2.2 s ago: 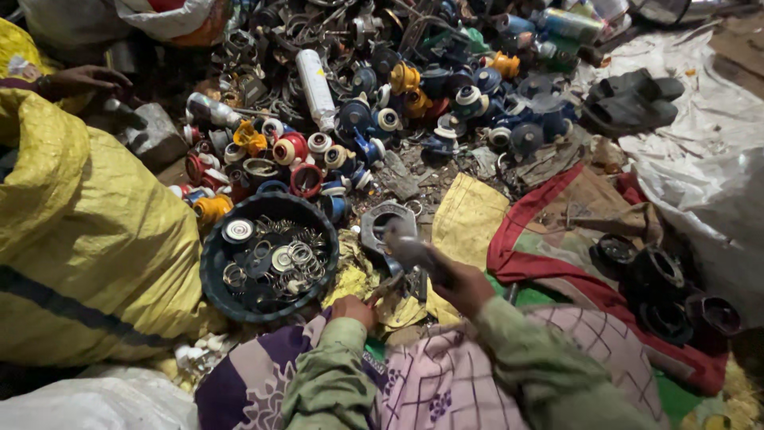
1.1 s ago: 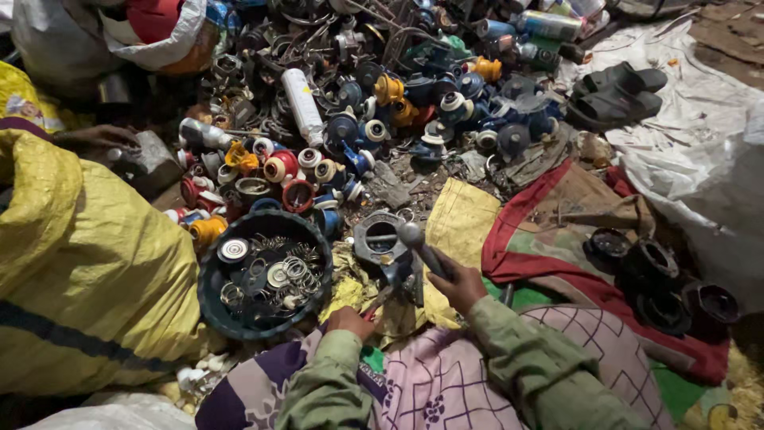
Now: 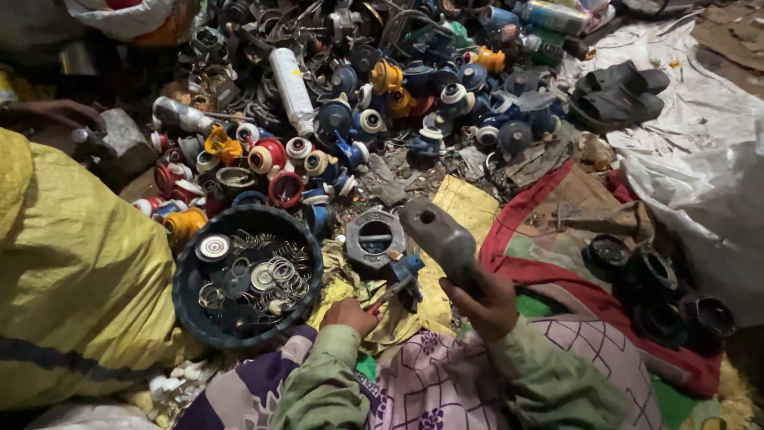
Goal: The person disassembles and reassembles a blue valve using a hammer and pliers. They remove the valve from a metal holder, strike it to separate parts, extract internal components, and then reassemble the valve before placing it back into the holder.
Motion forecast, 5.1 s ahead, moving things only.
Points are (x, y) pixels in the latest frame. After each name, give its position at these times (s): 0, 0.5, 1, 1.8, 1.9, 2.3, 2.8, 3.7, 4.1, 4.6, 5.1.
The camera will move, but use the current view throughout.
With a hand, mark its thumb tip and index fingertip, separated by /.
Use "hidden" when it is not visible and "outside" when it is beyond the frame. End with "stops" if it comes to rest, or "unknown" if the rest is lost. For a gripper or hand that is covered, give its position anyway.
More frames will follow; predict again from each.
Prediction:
metal hammer: (446, 245) (434, 237) (456, 231) (437, 240) (440, 239) (406, 259) (455, 238) (435, 257) stops
red-handled pliers: (382, 300) (381, 302) (381, 300) (383, 302) (383, 300) (386, 309) (367, 305) (355, 311) (357, 307) (354, 301) (360, 304)
blue valve: (406, 268) (413, 279) (409, 277) (409, 274) (408, 275) (409, 290) (391, 274) (373, 282) (378, 277) stops
left hand: (380, 316)/(359, 315) (380, 321)/(357, 318) (373, 320)/(355, 321) (380, 321)/(357, 323) (380, 320)/(356, 323) (382, 325)/(356, 326) (366, 334)/(334, 326) (348, 335)/(323, 327) (347, 331)/(325, 325) (343, 327)/(328, 321) (351, 324)/(329, 321)
right hand: (447, 289)/(449, 265) (440, 275)/(445, 246) (459, 270)/(466, 240) (445, 284)/(451, 252) (449, 284)/(453, 255) (428, 290)/(427, 261) (457, 272)/(460, 259) (449, 292)/(456, 280) stops

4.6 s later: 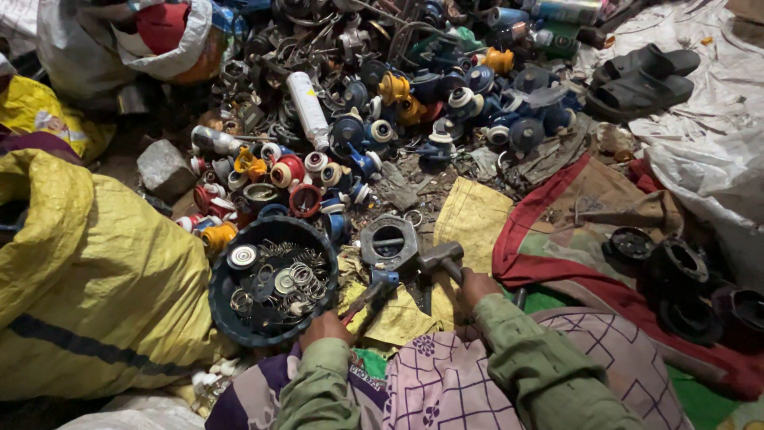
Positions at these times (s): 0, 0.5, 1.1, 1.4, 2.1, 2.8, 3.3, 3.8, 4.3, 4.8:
left hand: (351, 326)/(338, 321) (358, 322)/(339, 321) (340, 313)/(325, 310) (346, 310)/(330, 309) (351, 313)/(330, 313) (353, 320)/(331, 318) (357, 319)/(333, 319) (352, 319)/(333, 316) stops

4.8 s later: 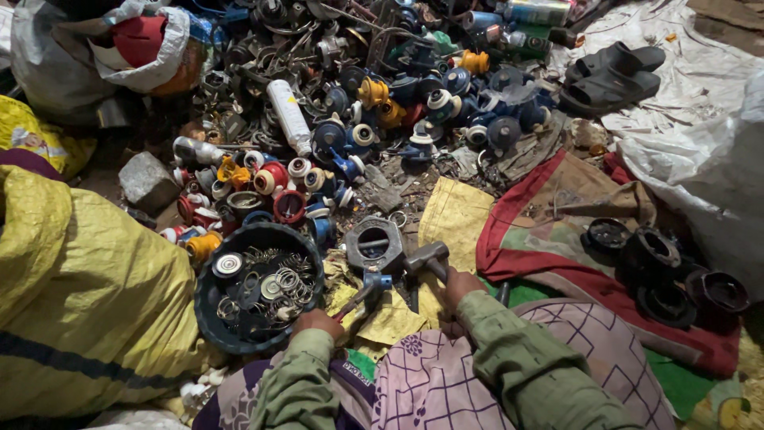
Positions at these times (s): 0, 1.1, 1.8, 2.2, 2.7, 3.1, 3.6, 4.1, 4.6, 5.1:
metal hammer: (430, 258) (429, 262) (427, 260) (397, 252) (388, 260) (423, 248) (420, 247) (392, 259) (410, 238) (390, 264)
right hand: (440, 290)/(450, 276) (455, 234)/(501, 202) (444, 293)/(455, 282) (425, 291)/(433, 289) (404, 286)/(419, 299) (432, 281)/(438, 291) (430, 284)/(431, 288) (402, 287)/(415, 299) (422, 269)/(430, 288) (401, 288)/(408, 289)

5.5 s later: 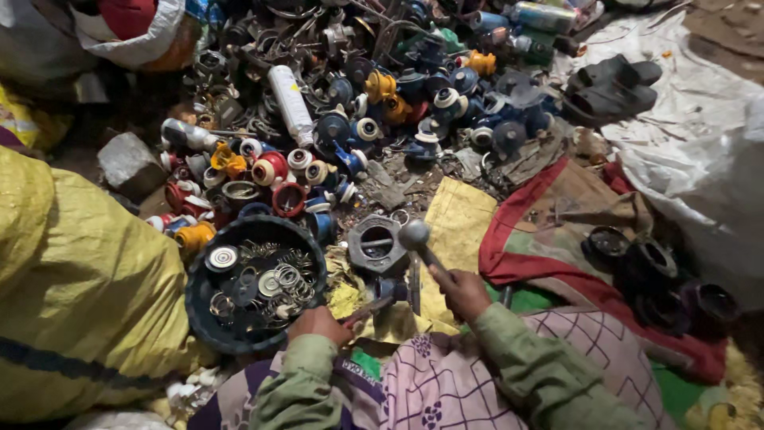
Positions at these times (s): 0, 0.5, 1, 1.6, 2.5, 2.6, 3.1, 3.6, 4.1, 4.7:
metal hammer: (421, 244) (465, 254) (454, 254) (446, 287) (443, 284) stops
red-handled pliers: (364, 313) (377, 307) (383, 319) (383, 308) (394, 294) (394, 293) (396, 297) (393, 296) (390, 294) (378, 358)
blue valve: (392, 290) (427, 268) (438, 281) (437, 273) (430, 264) (430, 263) (429, 270) (428, 269) (425, 263) (415, 323)
left hand: (356, 327)/(329, 326) (364, 308)/(344, 288) (370, 318)/(345, 296) (371, 317)/(351, 298) (380, 308)/(357, 294) (381, 309)/(358, 294) (383, 312)/(360, 296) (380, 312)/(358, 296) (377, 314)/(357, 298) (386, 363)/(400, 352)
right hand: (435, 272)/(445, 297) (451, 299)/(471, 294) (447, 304)/(457, 292) (442, 297)/(454, 282) (439, 269)/(444, 259) (443, 267)/(446, 260) (439, 272)/(441, 259) (476, 243)/(475, 240) (468, 250)/(478, 243) (464, 253)/(462, 250)

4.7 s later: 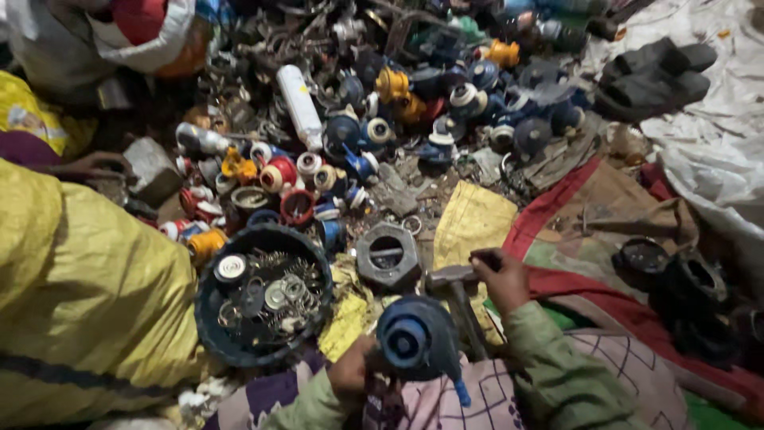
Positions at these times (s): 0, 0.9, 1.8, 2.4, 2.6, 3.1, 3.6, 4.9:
red-handled pliers: (372, 380) (179, 309) (390, 364) stops
left hand: (384, 382)/(400, 369) (213, 308)/(215, 307) (390, 351)/(378, 339) (310, 264)/(311, 258) (316, 264)/(318, 259) (324, 265)/(327, 260) (333, 258)/(336, 259) (358, 269)/(360, 273)
right hand: (475, 260)/(473, 255) (451, 263)/(451, 263) (474, 248)/(473, 249) (433, 239)/(432, 229) (420, 236)/(414, 227) (437, 240)/(436, 238) outside (415, 183)/(409, 174)

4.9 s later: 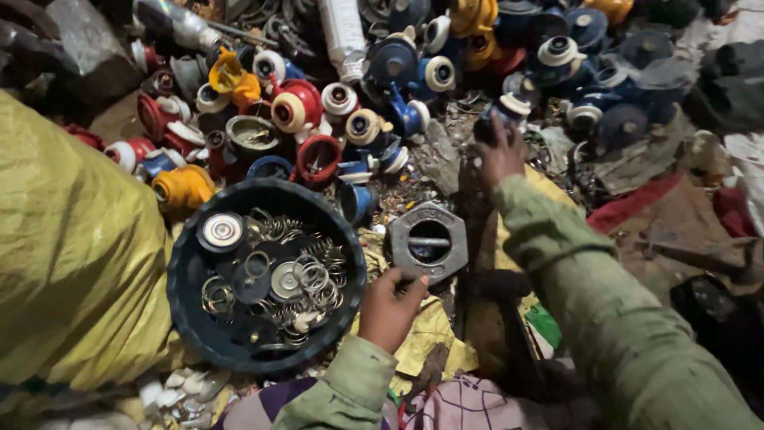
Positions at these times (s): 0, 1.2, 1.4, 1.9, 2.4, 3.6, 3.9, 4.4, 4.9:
metal hammer: (499, 293) (499, 293) (499, 293) (499, 293) (499, 293) (514, 298) (516, 301) (515, 298) (499, 294)
blue valve with white collar: (501, 119) (455, 239) (456, 241) (453, 265) (477, 328) (453, 291) (402, 290) (416, 281) (428, 272)
left hand: (425, 280)/(423, 283) (426, 270)/(420, 272) (430, 272)/(419, 270) (446, 299)/(429, 281) (481, 355)/(463, 312) (455, 303)/(416, 268) (450, 302)/(399, 267) (457, 301)/(399, 260) (431, 294)/(427, 292)
right hand: (479, 159)/(474, 145) (489, 263)/(491, 250) (482, 273)/(483, 263) (483, 275)/(474, 284) (498, 369)/(500, 364) (525, 308)/(526, 296) (523, 310)/(522, 298) (523, 309)/(522, 298) (512, 306)/(510, 301)

